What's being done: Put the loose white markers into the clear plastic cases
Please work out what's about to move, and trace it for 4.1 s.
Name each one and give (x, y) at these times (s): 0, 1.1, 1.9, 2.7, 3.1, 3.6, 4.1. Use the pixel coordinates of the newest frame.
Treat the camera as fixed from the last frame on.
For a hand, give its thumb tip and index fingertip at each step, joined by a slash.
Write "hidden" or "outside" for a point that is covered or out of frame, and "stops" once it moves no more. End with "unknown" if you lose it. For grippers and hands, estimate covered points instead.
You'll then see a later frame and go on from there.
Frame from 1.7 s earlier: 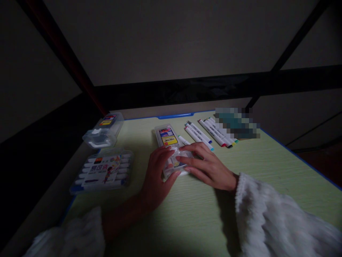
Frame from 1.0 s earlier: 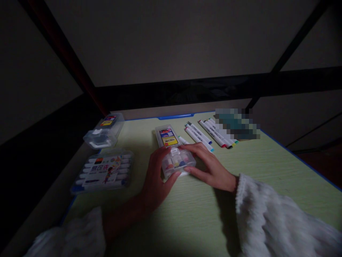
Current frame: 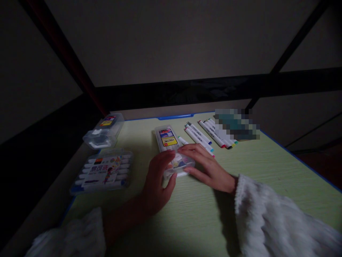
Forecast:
left hand: (173, 172)/(177, 156) (175, 170)/(178, 158) (175, 171)/(178, 159) (175, 171)/(179, 162) (175, 171)/(178, 161) (174, 171)/(179, 164) (174, 172)/(179, 166)
right hand: (185, 171)/(177, 153) (186, 171)/(177, 162) (187, 171)/(179, 165) (186, 172)/(178, 160) (186, 173)/(178, 161) (187, 173)/(179, 166) (186, 172)/(181, 167)

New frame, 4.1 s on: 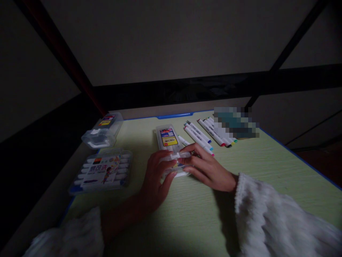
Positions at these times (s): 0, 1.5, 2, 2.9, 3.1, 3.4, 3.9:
clear plastic case filled with markers: (171, 148) (170, 148) (167, 146) (157, 139) (153, 136) (150, 134) (145, 132)
left hand: (173, 171)/(178, 165) (172, 171)/(180, 164) (167, 167)/(176, 156) (160, 159)/(160, 147) (155, 154)/(156, 143) (151, 151)/(152, 141) (148, 148)/(146, 137)
right hand: (185, 171)/(180, 166) (184, 171)/(177, 160) (183, 169)/(176, 153) (184, 169)/(176, 155) (184, 170)/(175, 155) (184, 170)/(175, 156) (183, 171)/(173, 157)

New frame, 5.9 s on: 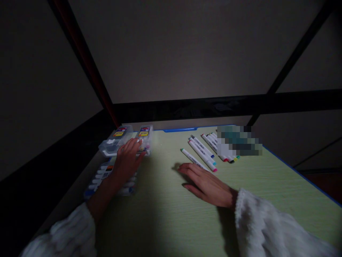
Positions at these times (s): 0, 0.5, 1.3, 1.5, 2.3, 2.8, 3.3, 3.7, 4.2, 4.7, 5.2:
left hand: (143, 151)/(142, 142) (143, 152)/(141, 141) (142, 151)/(139, 141) (139, 149)/(135, 141) (137, 148)/(131, 142) (136, 150)/(132, 141) (136, 149)/(131, 141) (136, 149)/(132, 141) (135, 150)/(131, 141) (130, 151)/(126, 141) (125, 149)/(123, 143)
right hand: (186, 186)/(177, 172) (186, 186)/(177, 173) (185, 188)/(177, 175) (185, 187)/(176, 176) (184, 187)/(176, 176) (184, 187)/(177, 179) stops

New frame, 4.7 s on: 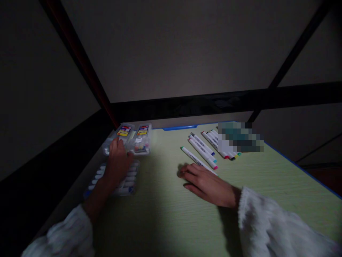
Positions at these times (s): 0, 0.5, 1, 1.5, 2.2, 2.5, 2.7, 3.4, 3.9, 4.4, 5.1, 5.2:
empty clear plastic case: (120, 138) (120, 138) (120, 138) (120, 138) (121, 135) (117, 128) (116, 125) (156, 132) (167, 145) (165, 149) stops
left hand: (129, 151)/(125, 140) (124, 149)/(122, 142) (126, 149)/(119, 138) (128, 149)/(120, 139) (129, 149)/(120, 138) (127, 146)/(117, 135) (126, 144)/(116, 134) (155, 161)/(151, 149) (165, 169)/(161, 154) stops

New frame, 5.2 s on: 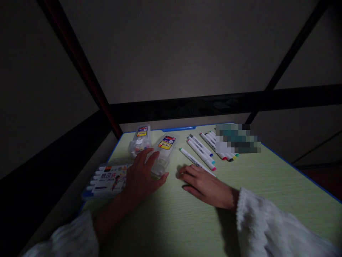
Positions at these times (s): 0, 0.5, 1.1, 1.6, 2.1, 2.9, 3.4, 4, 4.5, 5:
empty clear plastic case: (164, 153) (164, 152) (164, 151) (164, 151) (164, 150) (163, 150) (163, 149) (163, 149) (161, 148) (156, 148)
left hand: (163, 170)/(159, 154) (163, 170)/(159, 154) (164, 171)/(159, 154) (165, 171)/(158, 152) (160, 164)/(155, 150) (154, 160)/(154, 148) (152, 158)/(153, 148) (153, 159)/(152, 149) (152, 158)/(151, 148) (149, 156)/(147, 147)

